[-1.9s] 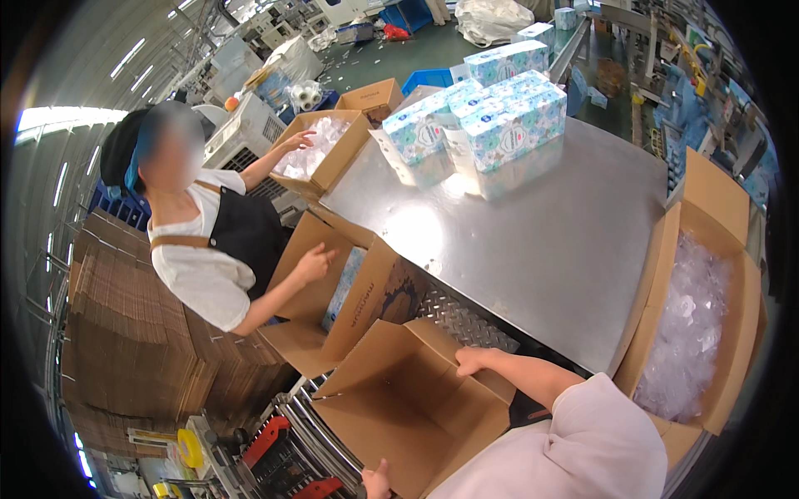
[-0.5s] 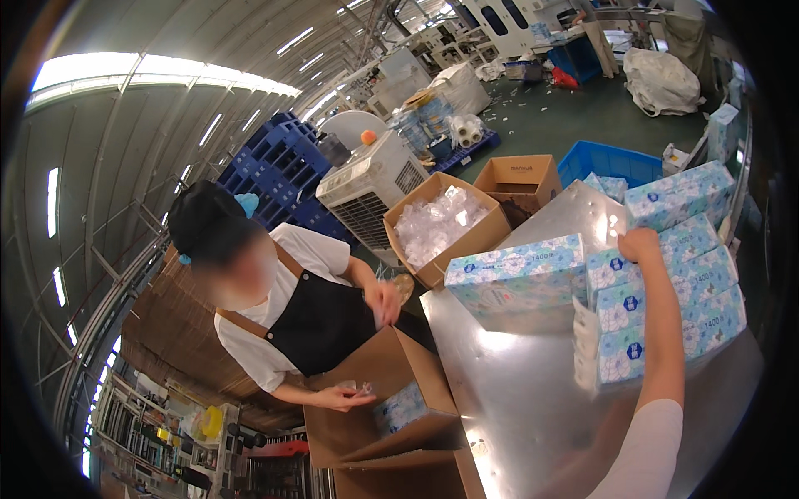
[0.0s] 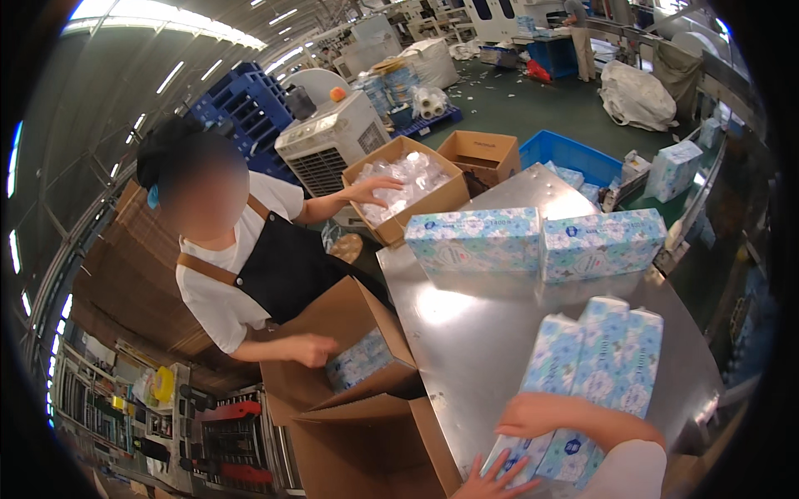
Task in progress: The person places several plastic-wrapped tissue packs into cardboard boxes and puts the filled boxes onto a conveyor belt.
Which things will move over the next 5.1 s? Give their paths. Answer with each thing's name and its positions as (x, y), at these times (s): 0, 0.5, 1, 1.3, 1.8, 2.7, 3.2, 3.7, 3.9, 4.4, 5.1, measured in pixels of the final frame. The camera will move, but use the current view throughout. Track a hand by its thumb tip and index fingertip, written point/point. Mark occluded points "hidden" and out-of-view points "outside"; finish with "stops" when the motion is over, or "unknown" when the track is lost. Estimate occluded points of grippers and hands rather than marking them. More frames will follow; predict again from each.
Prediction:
bunch of three tissue packs: (584, 393) (571, 411) (421, 455) (360, 489) (331, 475) (390, 463) (415, 459) (396, 458) stops
left hand: outside/(529, 477) (516, 404)/(514, 389) outside/(333, 457) outside (353, 483)/(331, 461) (387, 423)/(380, 414) (432, 445)/(422, 421) (443, 479)/(444, 464) (433, 482)/(439, 464) (333, 466)/(320, 449) (323, 468)/(308, 453)
right hand: (520, 422)/(518, 417) (631, 382)/(611, 384) (532, 411)/(503, 410) (454, 455)/(433, 454) (387, 468)/(385, 451) (392, 424)/(400, 412) outside unknown

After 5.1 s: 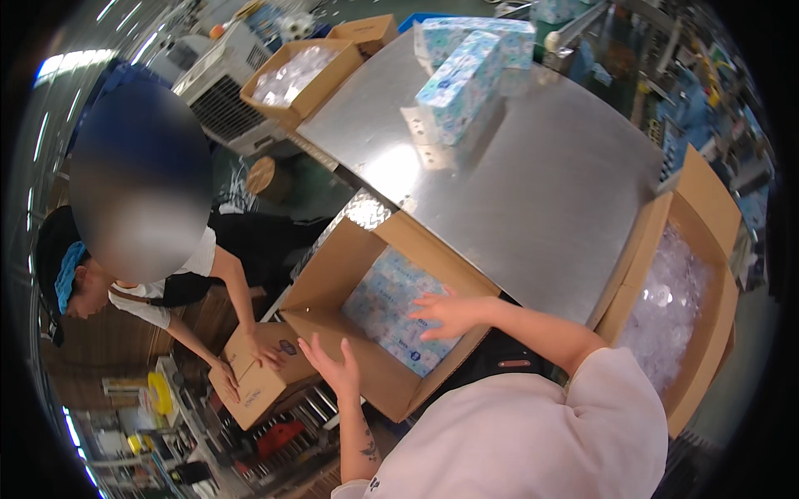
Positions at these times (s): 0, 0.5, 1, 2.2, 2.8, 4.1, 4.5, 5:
cardboard box: (387, 312) (391, 323) (381, 290) (372, 324) stops
bunch of three tissue packs: (464, 77) (460, 61) (477, 48) (473, 102) (493, 165) (325, 339) (375, 329) (383, 318)
left hand: (343, 342)/(319, 335) (337, 365)/(319, 355) (333, 374)/(313, 372) (380, 271)/(347, 253) (444, 212)/(423, 200) (327, 341)/(295, 337) (340, 277)/(340, 284) (375, 298)/(351, 291)
right hand: (427, 328)/(414, 309) (471, 122)/(461, 99) (438, 99)/(431, 71) (429, 89)/(435, 95) (546, 132)/(532, 137) (385, 243)/(384, 239) (354, 285)/(367, 261) (382, 294)/(372, 270)

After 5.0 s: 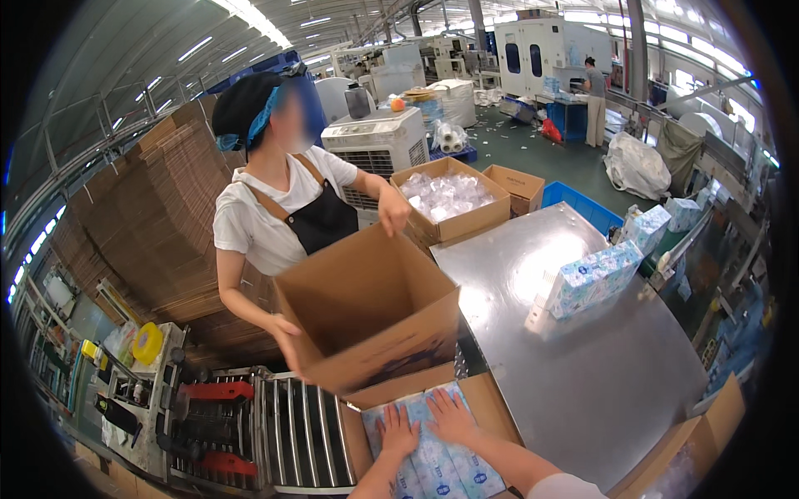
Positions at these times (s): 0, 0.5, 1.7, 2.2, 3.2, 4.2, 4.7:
cardboard box: (431, 443) (431, 453) (428, 460) (426, 463) (369, 498) (186, 408) (182, 425)
left hand: (420, 425)/(400, 407) outside (419, 411)/(411, 400) (407, 411)/(396, 409) (343, 474)/(345, 478) (237, 413)/(226, 403) (268, 470)/(264, 467)
right hand: (429, 425)/(433, 402) (413, 398)/(418, 374) (456, 461)/(458, 450) (528, 481)/(520, 479) (493, 471)/(499, 462) (264, 403)/(278, 403) (447, 481)/(457, 481)

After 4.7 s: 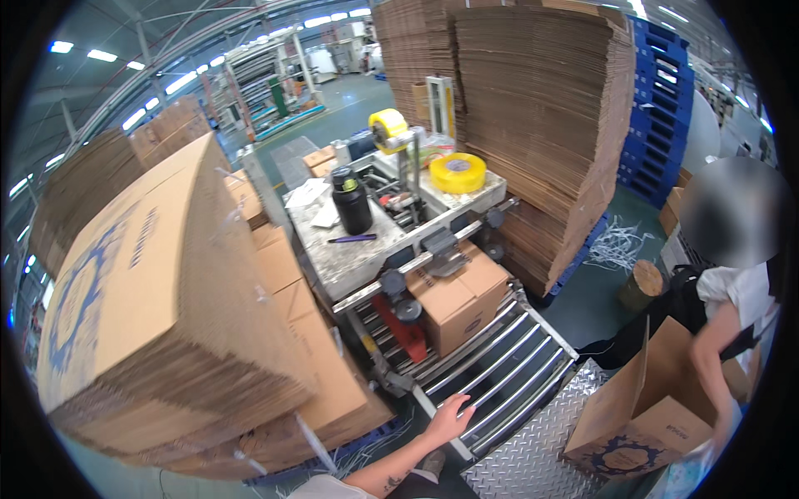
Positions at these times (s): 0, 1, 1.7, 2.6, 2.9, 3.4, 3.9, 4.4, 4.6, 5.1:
cardboard box: (119, 268) (129, 191) (541, 394) (531, 467) (543, 477) (537, 465) (540, 452) (538, 495) outside (494, 445)
left hand: (474, 408)/(468, 397) (78, 154)/(80, 143) unknown

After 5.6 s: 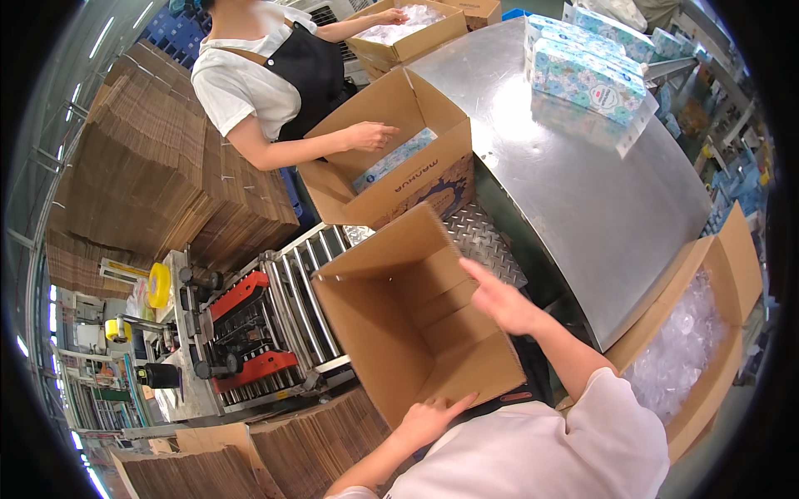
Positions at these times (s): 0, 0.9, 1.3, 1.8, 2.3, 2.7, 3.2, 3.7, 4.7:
cardboard box: (418, 318) (421, 295) (442, 256) (433, 266) (433, 270) (425, 266) (435, 270) (434, 256) (453, 249)
bunch of three tissue packs: hidden hidden hidden hidden (584, 41) (582, 42) (581, 67) (604, 72) (612, 153)
left hand: (450, 418)/(467, 395) (372, 338)/(373, 331) (403, 293)/(396, 284) (390, 332)/(378, 323) (400, 309)/(376, 310) (390, 315)/(374, 314) (398, 317)/(381, 317) (405, 318)/(389, 319) (568, 227)/(581, 200)
right hand: (470, 301)/(468, 259) (487, 278)/(491, 276) (514, 201)/(519, 207) (663, 112)/(663, 109) (596, 63)/(607, 58) (545, 51)/(570, 48) (608, 110)/(590, 73) (598, 47)/(596, 34) (563, 141)/(563, 145)

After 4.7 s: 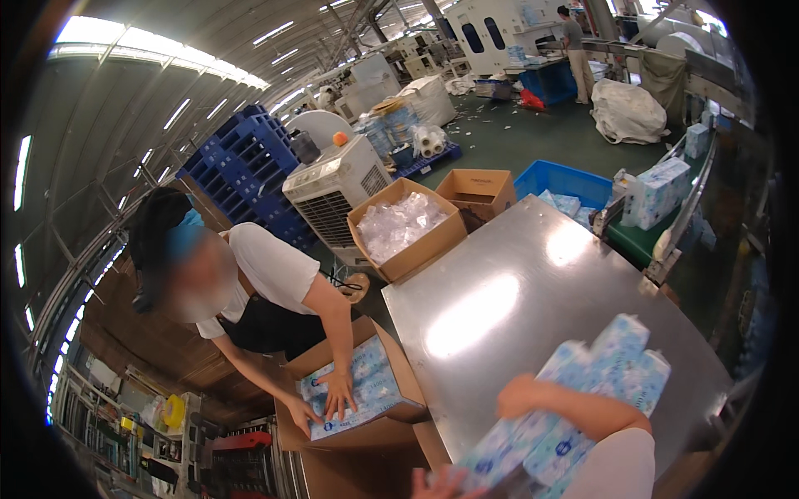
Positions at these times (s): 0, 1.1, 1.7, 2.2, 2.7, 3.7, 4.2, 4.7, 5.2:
bunch of three tissue packs: (568, 412) (482, 455) outside (374, 495) outside (418, 481) (401, 494) stops
left hand: outside/(485, 488) outside/(403, 455) outside outside/(360, 481) (377, 463)/(377, 465) outside outside/(347, 484) (335, 489)/(323, 477) outside/(329, 495)
right hand: (502, 413)/(509, 409) (548, 420)/(525, 424) (425, 490)/(411, 491) outside/(386, 480) (393, 464)/(402, 454) unknown

